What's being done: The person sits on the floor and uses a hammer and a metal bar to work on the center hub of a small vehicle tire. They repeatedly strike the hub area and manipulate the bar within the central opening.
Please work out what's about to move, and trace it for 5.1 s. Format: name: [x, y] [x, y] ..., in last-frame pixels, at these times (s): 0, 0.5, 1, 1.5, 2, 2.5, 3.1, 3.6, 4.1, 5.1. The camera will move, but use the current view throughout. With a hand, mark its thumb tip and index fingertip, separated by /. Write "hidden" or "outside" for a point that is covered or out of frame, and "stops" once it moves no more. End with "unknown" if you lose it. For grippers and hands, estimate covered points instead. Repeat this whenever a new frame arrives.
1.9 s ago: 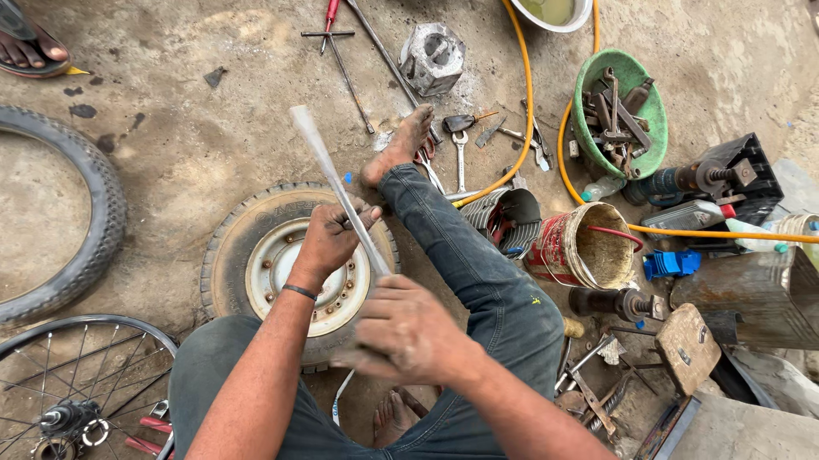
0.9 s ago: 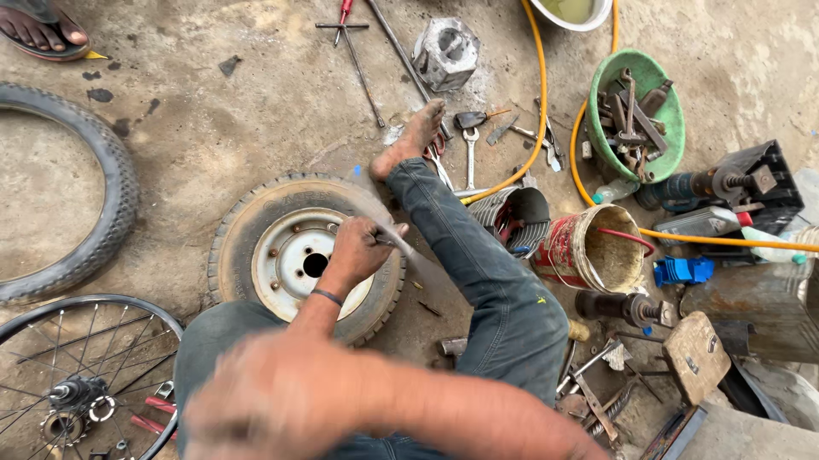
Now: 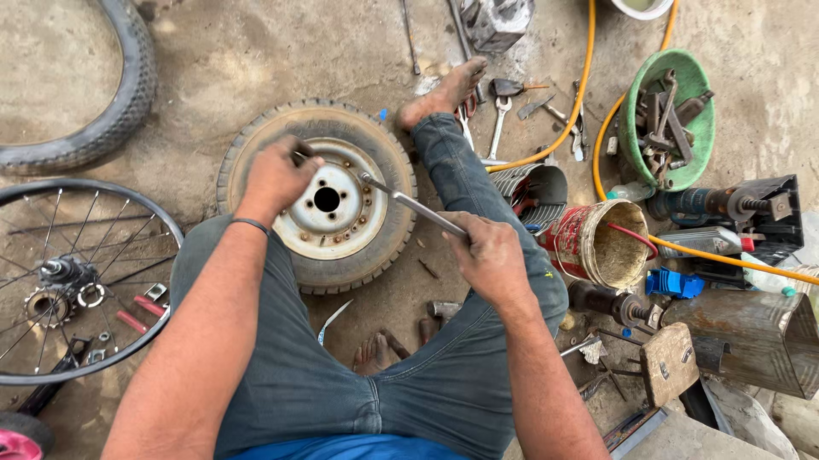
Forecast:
metal T-handle socket wrench: [429, 215] [446, 193] [462, 189] [460, 206] [465, 204] [452, 155] [359, 133] [367, 128] [338, 110] [354, 143]
left hand: [322, 163]/[309, 155] [299, 158]/[293, 162] [309, 162]/[301, 164] [312, 166]/[302, 167] [312, 168]/[303, 171] [300, 168]/[297, 162] [331, 87]/[320, 70] [320, 178]/[292, 160] [333, 186]/[303, 161] [339, 239]/[313, 205]
right hand: [447, 235]/[442, 218] [451, 204]/[453, 186] [469, 196]/[469, 186] [472, 210]/[472, 200] [477, 211]/[477, 201] [448, 162]/[480, 117] [354, 155]/[369, 92] [422, 76]/[429, 57] [336, 112]/[352, 23] [341, 145]/[400, 73]

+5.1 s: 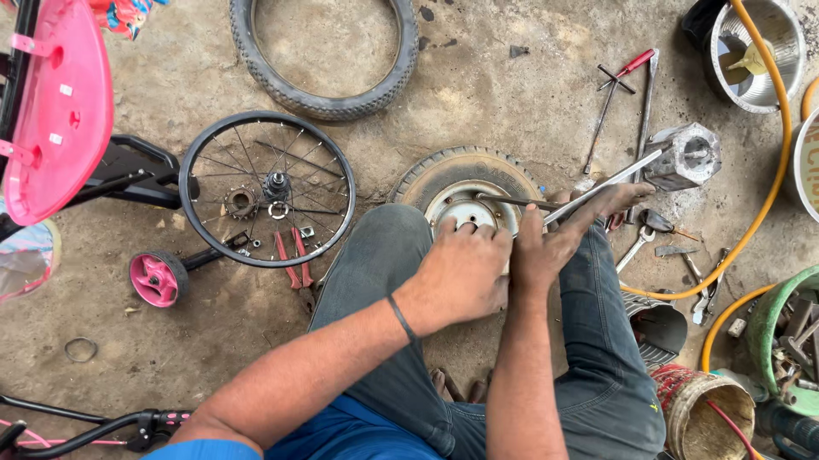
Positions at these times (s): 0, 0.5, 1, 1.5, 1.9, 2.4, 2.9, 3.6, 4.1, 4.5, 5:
metal T-handle socket wrench: [559, 210] [583, 204] [568, 194] [561, 187] [553, 195] [565, 189] [556, 188] [542, 200] [530, 203] [555, 201] [565, 195]
left hand: [506, 275]/[499, 239] [600, 165]/[587, 135] [533, 287]/[519, 238] [563, 146]/[551, 116] [505, 293]/[486, 216] [576, 164]/[565, 137] [513, 276]/[505, 201] [560, 159]/[539, 107] [337, 175]/[393, 155] [522, 280]/[524, 269] [544, 219]/[542, 180]
right hand: [541, 205]/[625, 177] [523, 234]/[596, 211] [546, 191]/[616, 141] [530, 205]/[571, 191] [539, 171]/[627, 140] [529, 222]/[579, 186] [548, 159]/[603, 126] [523, 224]/[561, 193] [534, 198]/[619, 184] [550, 211]/[562, 154] [608, 138]/[617, 123]

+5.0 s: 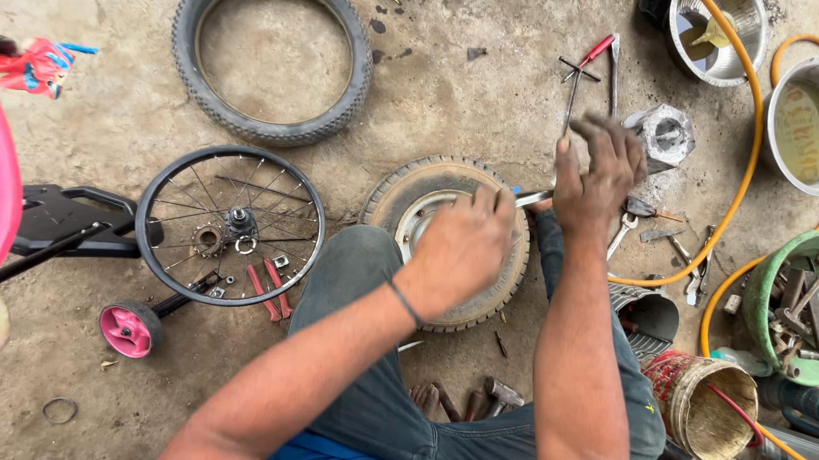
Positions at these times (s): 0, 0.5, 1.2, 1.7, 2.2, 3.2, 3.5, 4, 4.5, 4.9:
metal T-handle socket wrench: [527, 199] [519, 187] [550, 188] [513, 195] [529, 217] [529, 222] [533, 211] [513, 224] [536, 270] [530, 295]
left hand: [506, 228]/[499, 189] [556, 201]/[556, 185] [542, 225]/[546, 195] [535, 197]/[519, 197] [538, 217]/[538, 205] [549, 222]/[536, 219] [552, 217]/[551, 206] [525, 215]/[516, 214] [544, 252]/[526, 252] [530, 281]/[512, 273]
right hand: [564, 137]/[572, 120] [505, 202]/[503, 176] [570, 70]/[582, 89] [375, 213]/[407, 214] [483, 158]/[527, 146] [417, 301]/[446, 310] [527, 242]/[528, 263] [410, 259]/[417, 236] [456, 217]/[485, 196] [573, 290]/[571, 306]

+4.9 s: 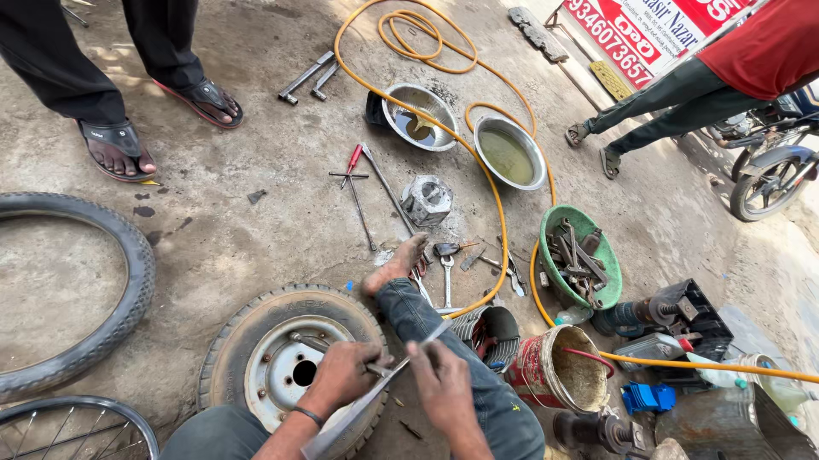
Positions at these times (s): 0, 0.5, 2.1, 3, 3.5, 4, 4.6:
metal T-handle socket wrench: [386, 376] [398, 400] [402, 406] [312, 326] [334, 358] [296, 350] [306, 341]
left hand: [383, 363]/[367, 364] [380, 378]/[371, 376] [325, 386]/[320, 376] unknown
right hand: [409, 353]/[417, 366] [435, 407]/[428, 429] [391, 411]/[387, 412] [316, 378]/[342, 354] [329, 302]/[344, 259] [312, 350]/[298, 329] [270, 358]/[354, 305]

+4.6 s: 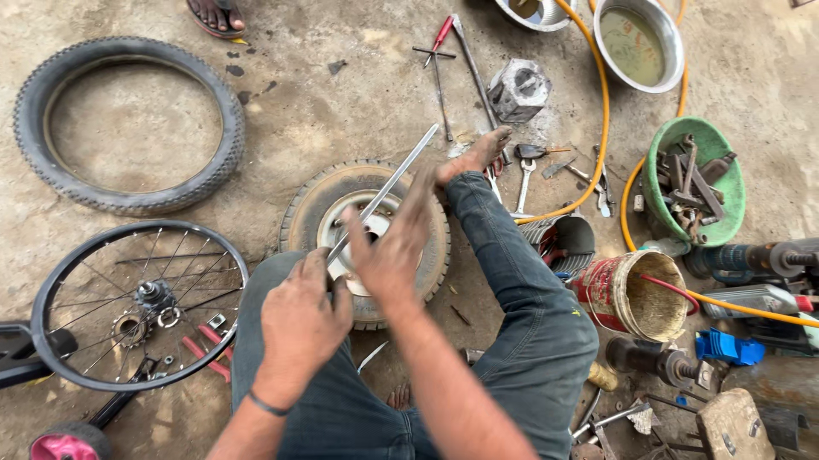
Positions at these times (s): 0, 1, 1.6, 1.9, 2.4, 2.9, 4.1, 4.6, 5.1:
metal T-handle socket wrench: [377, 202] [380, 222] [377, 200] [366, 206] [337, 227] [393, 233] [339, 198] [370, 214] [385, 232]
left hand: [340, 278]/[324, 255] [384, 322]/[366, 307] [367, 218]/[356, 211] [360, 251]/[303, 198] [359, 149]/[348, 139] [410, 214]/[402, 198] [366, 183]/[357, 202] [383, 198]/[383, 201] [399, 213]/[394, 203]
right hand: [342, 211]/[430, 171] [356, 218]/[394, 159] [389, 150]/[388, 139] [365, 185]/[416, 138] [373, 202]/[376, 199] [295, 115]/[315, 55] [327, 331]/[362, 321] [267, 305]/[284, 240] [341, 194]/[394, 152]

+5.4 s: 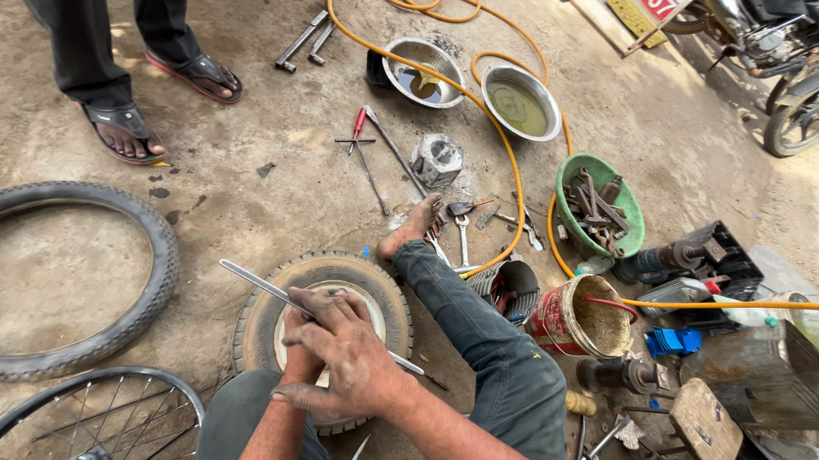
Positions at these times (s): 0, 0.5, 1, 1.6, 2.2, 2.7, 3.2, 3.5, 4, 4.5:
metal T-handle socket wrench: [314, 314] [283, 311] [328, 326] [366, 334] [375, 350] [407, 366] [419, 353] [418, 361] [388, 372] [325, 438]
left hand: [309, 305]/[323, 295] [312, 285]/[300, 313] [350, 304]/[345, 305] [364, 313]/[360, 317] [393, 338]/[380, 338] [383, 353]/[380, 343] outside outside outside outside
right hand: [277, 404]/[288, 329] [295, 428]/[330, 402] [201, 398]/[213, 331] [264, 350]/[288, 310] [301, 456]/[321, 448] [385, 371]/[388, 367] [410, 347]/[406, 351] [415, 351]/[420, 354] [405, 388]/[414, 389] outside

